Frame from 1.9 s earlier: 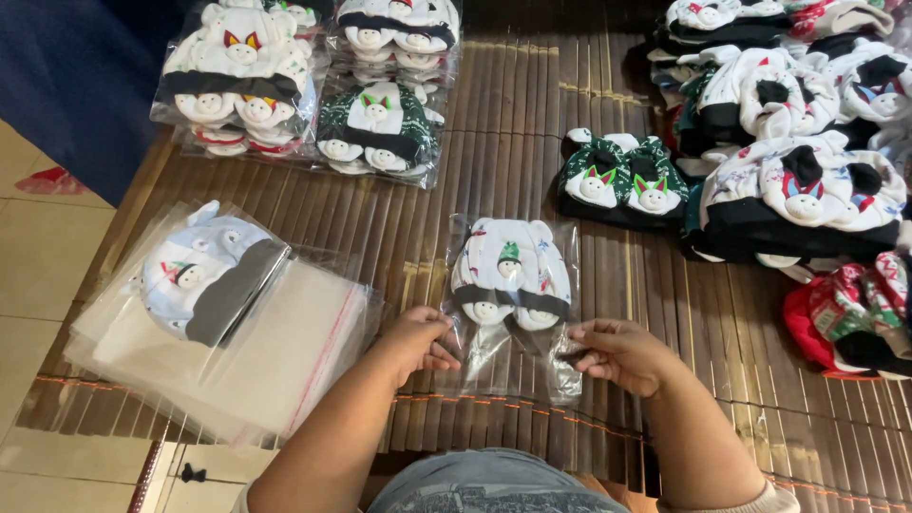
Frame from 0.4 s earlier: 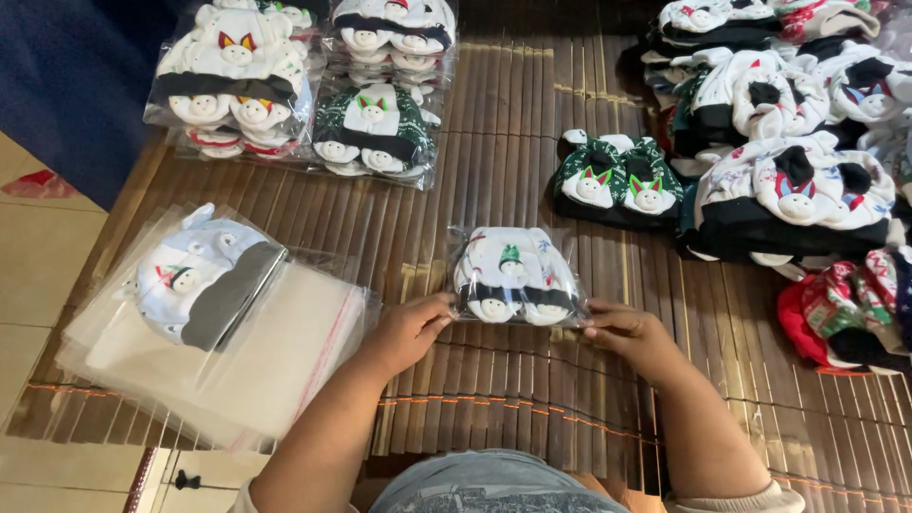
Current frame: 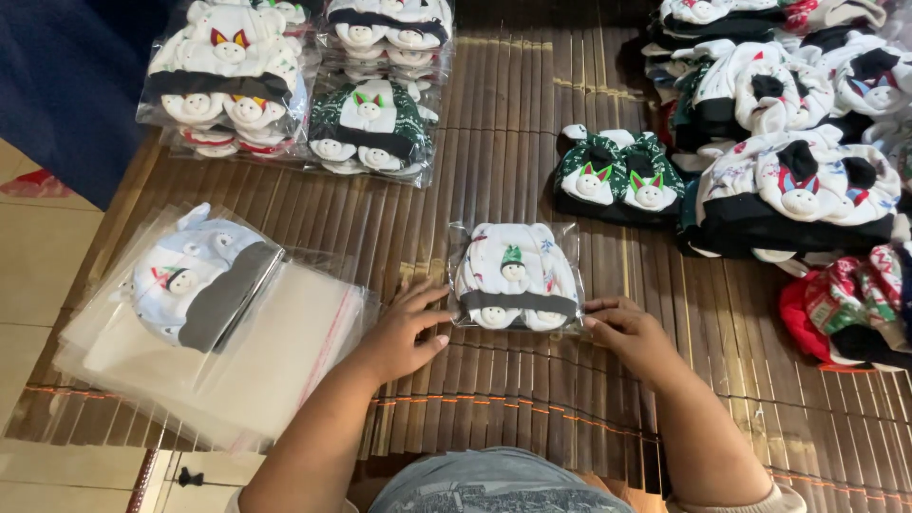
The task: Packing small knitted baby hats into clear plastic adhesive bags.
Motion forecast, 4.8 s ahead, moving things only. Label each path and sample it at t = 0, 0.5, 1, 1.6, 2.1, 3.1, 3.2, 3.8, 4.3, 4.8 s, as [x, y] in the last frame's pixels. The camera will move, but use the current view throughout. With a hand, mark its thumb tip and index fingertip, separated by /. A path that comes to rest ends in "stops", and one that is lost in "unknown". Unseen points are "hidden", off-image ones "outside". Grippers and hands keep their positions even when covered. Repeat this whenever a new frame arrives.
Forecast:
left hand: [448, 337]/[456, 318] [453, 329]/[447, 316] [452, 309]/[445, 307] [450, 271]/[441, 274] [452, 263]/[440, 260] [517, 271]/[516, 231] stops
right hand: [583, 326]/[582, 325] [585, 329]/[591, 331] [585, 318]/[592, 330] [584, 278]/[594, 281] [587, 270]/[593, 273] [526, 273]/[529, 239] stops

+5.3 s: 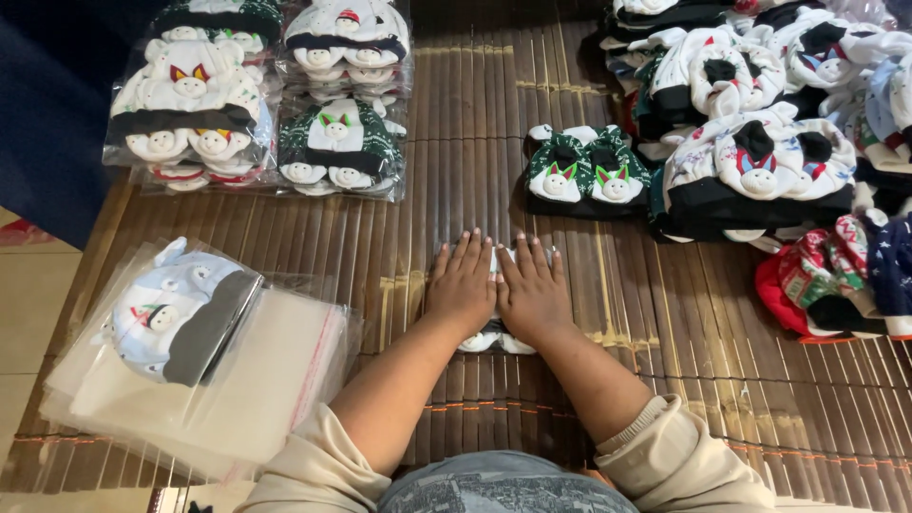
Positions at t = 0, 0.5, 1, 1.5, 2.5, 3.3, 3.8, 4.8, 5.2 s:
bagged white baby hat set: [497, 296] [496, 300] [497, 298] [497, 306] [495, 303] [487, 298] [479, 294] [354, 143] [351, 145]
left hand: [491, 277]/[487, 241] [490, 280]/[483, 241] [484, 266]/[482, 234] [489, 289]/[490, 243] [448, 261]/[438, 223] [426, 301]/[405, 292] [440, 295]/[417, 258] [299, 136]/[281, 94] [405, 197]/[393, 148]
right hand: [501, 280]/[501, 248] [501, 280]/[501, 253] [527, 263]/[529, 232] [497, 284]/[497, 251] [502, 282]/[517, 244] [485, 355]/[475, 303] [476, 366]/[465, 304] [483, 339]/[492, 287] [483, 338]/[493, 286]

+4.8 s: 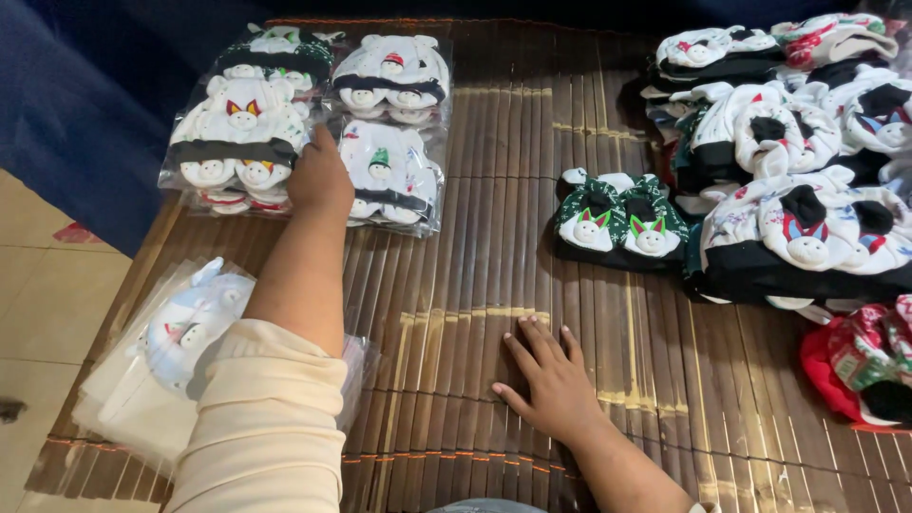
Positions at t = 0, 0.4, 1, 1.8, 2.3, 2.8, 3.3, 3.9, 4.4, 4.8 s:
green knitted baby hat: [620, 224] [620, 224] [620, 224] [620, 224] [628, 222] [624, 218] [516, 305] [500, 350] stops
green knitted bootie: [590, 217] [590, 217] [590, 217] [590, 217] [595, 215] [597, 211] [490, 313] [477, 359] [424, 311] [427, 314]
green knitted bootie: [650, 222] [650, 222] [650, 222] [650, 222] [658, 221] [651, 215] [547, 317] [535, 357] [593, 333] [602, 329]
left hand: [331, 169]/[318, 129] [429, 233]/[420, 184] [405, 237]/[410, 182] [557, 256]/[574, 206] [564, 229]/[554, 212] [584, 215]/[574, 194] [468, 326]/[464, 310] [492, 408]/[497, 337] [413, 318]/[410, 281] [444, 354]/[453, 317]
right hand: [497, 386]/[510, 333] [497, 386]/[511, 332] [500, 386]/[513, 333] [513, 371]/[519, 335] [647, 266]/[671, 243] [661, 244]/[660, 224] [569, 355]/[560, 331] [522, 399]/[521, 339] [617, 348]/[610, 335] [600, 368]/[588, 326]

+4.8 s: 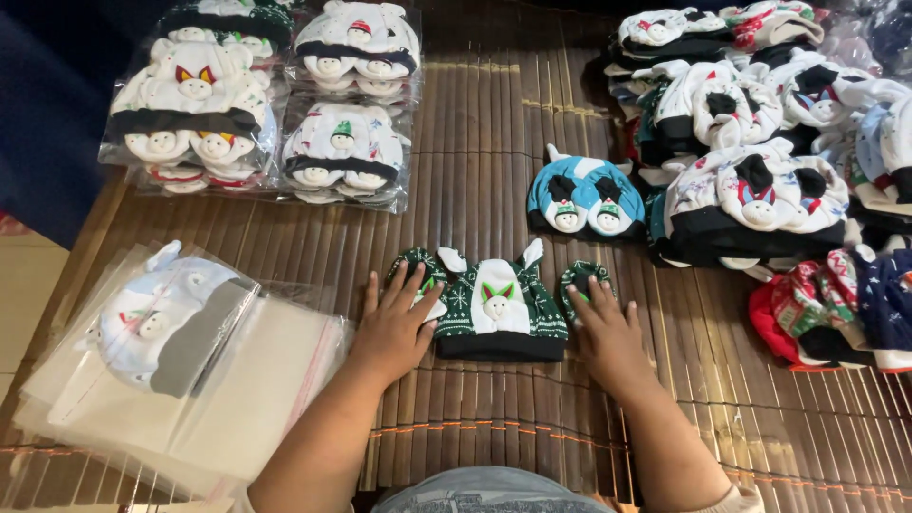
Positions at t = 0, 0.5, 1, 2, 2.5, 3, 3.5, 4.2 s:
green knitted bootie: [416, 282] [416, 283] [416, 283] [416, 283] [416, 283] [416, 283] [416, 283] [431, 262]
green knitted bootie: [584, 289] [584, 287] [580, 284] [504, 312] [526, 319] [529, 342] [534, 343] [540, 343]
left hand: [433, 322]/[441, 285] [423, 302]/[421, 265] [501, 352]/[515, 316] [471, 318]/[493, 291] [494, 303]/[502, 282] [500, 327]/[516, 297] [479, 331]/[501, 299] [492, 333]/[491, 313]
right hand: [580, 328]/[569, 289] [576, 333]/[568, 287] [575, 329]/[566, 284] [501, 370]/[488, 330] [511, 361]/[507, 321] [520, 364]/[522, 333] [475, 336]/[477, 300] [436, 278]/[432, 262]

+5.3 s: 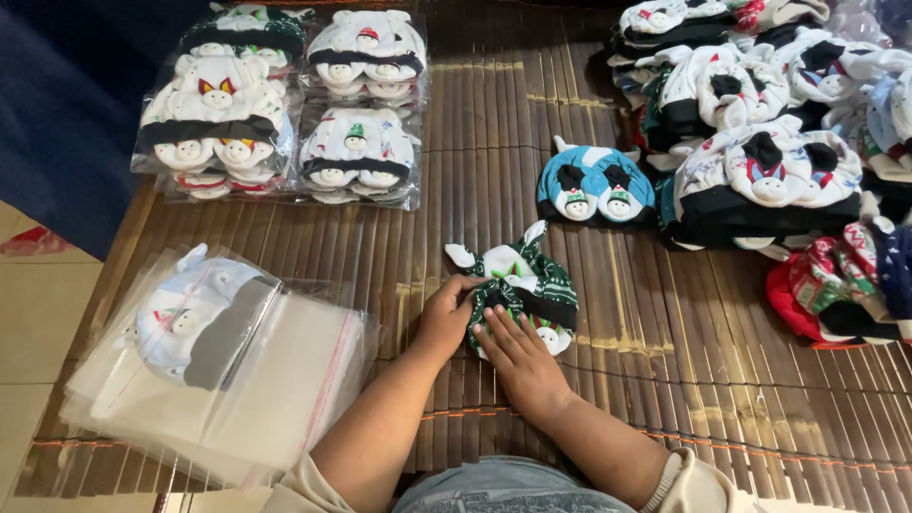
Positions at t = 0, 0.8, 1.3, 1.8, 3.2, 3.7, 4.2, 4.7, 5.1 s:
green knitted baby hat: [520, 289] [513, 281] [513, 280] [512, 279] [478, 314] stops
green knitted bootie: [494, 315] [489, 323] [491, 329] [498, 330] [460, 363] stops
green knitted bootie: [550, 336] [550, 336] [548, 335] [545, 333] [504, 373] stops
clear plastic adhesive bag: [228, 365] [228, 365] [228, 365] [228, 365] [228, 365] [228, 372] [250, 381] [278, 386] [271, 393]
left hand: [481, 293]/[487, 288] [479, 304]/[485, 299] [474, 315]/[485, 305] [469, 316]/[478, 310] [469, 296]/[461, 247] [119, 410]/[54, 418] [178, 416]/[160, 390] [233, 418]/[219, 411] [217, 409]/[218, 419]
right hand: [494, 349]/[473, 323] [494, 341]/[487, 315] [500, 349]/[494, 330] [558, 325]/[555, 310] [492, 297]/[500, 260] [490, 302]/[499, 265] [489, 304]/[498, 265] [456, 320]/[452, 274] [339, 354]/[320, 296]

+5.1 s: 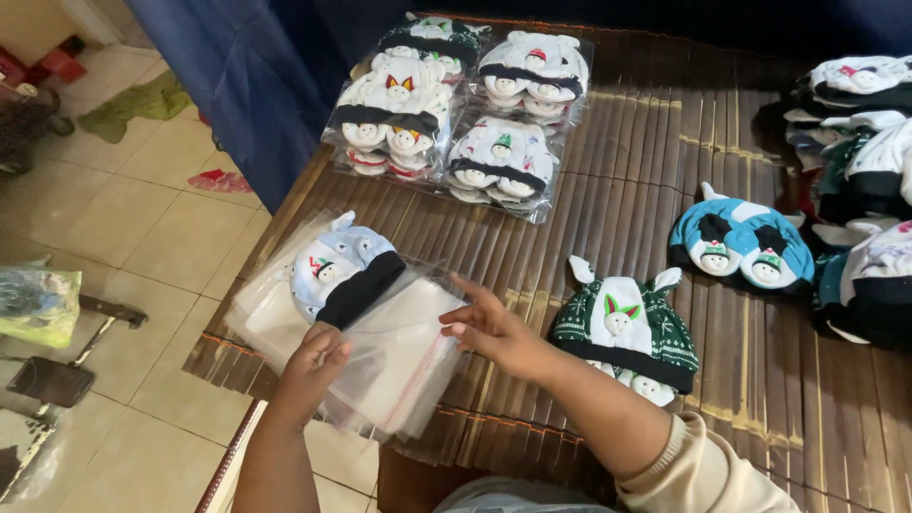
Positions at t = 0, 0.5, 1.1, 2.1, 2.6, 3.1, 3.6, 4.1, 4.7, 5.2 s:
green knitted baby hat: [623, 329] [623, 329] [623, 329] [648, 324] [664, 325] [731, 348] [776, 362] [781, 352] [796, 352] [795, 357]
green knitted bootie: [597, 366] [597, 366] [597, 366] [614, 368] [629, 368] [708, 400] [764, 416] hidden hidden hidden
green knitted bootie: [651, 386] [651, 386] [651, 386] [677, 387] [696, 388] [785, 410] [842, 421] [807, 369] hidden hidden
clear plastic adhesive bag: [392, 349] [401, 349] [405, 347] [487, 340] [508, 335] [548, 347] [551, 317] [551, 317] [551, 317] [542, 316]
left hand: [347, 348]/[344, 357] [384, 378]/[364, 384] [374, 338]/[389, 306] [510, 356]/[488, 310] [544, 360]/[527, 311] [554, 364]/[566, 313] [667, 384]/[724, 376] [708, 401]/[731, 375] [685, 395]/[711, 376] [631, 349]/[601, 325]
right hand: [459, 331]/[453, 277] [443, 306]/[436, 275] [460, 312]/[443, 309] [659, 338]/[711, 350] [663, 348]/[699, 348] [728, 374]/[762, 352] [756, 389]/[787, 363] [760, 383]/[794, 358] [717, 422]/[749, 372] [720, 419]/[743, 379]

